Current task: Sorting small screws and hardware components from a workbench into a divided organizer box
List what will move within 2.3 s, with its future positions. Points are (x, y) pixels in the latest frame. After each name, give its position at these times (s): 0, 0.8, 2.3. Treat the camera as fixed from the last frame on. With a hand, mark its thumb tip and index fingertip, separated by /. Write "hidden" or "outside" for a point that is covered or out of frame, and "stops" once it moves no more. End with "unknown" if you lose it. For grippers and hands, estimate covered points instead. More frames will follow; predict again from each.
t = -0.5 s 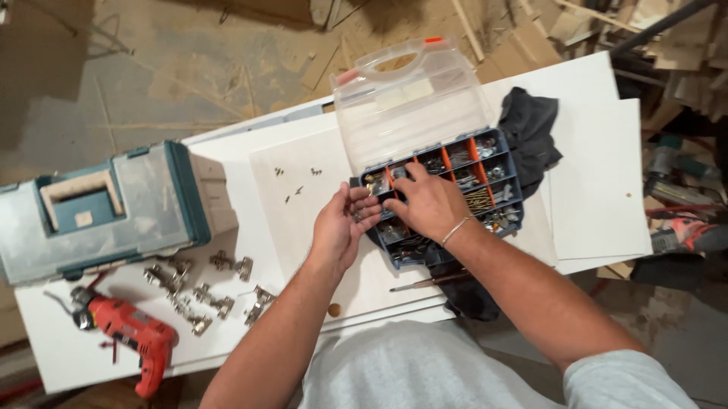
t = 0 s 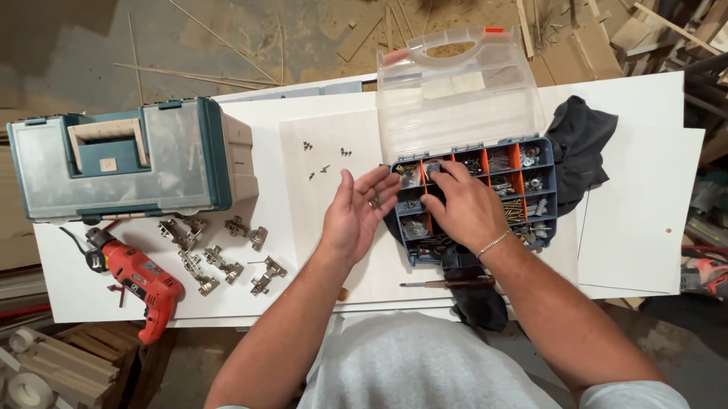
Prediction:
wooden-handled screwdriver: (448, 283) (448, 283) (355, 260)
left hand: (341, 171)/(387, 168) (444, 212)/(440, 157) (249, 344)/(252, 338)
right hand: (426, 199)/(433, 175) (493, 195)/(487, 184) (357, 277)/(375, 271)

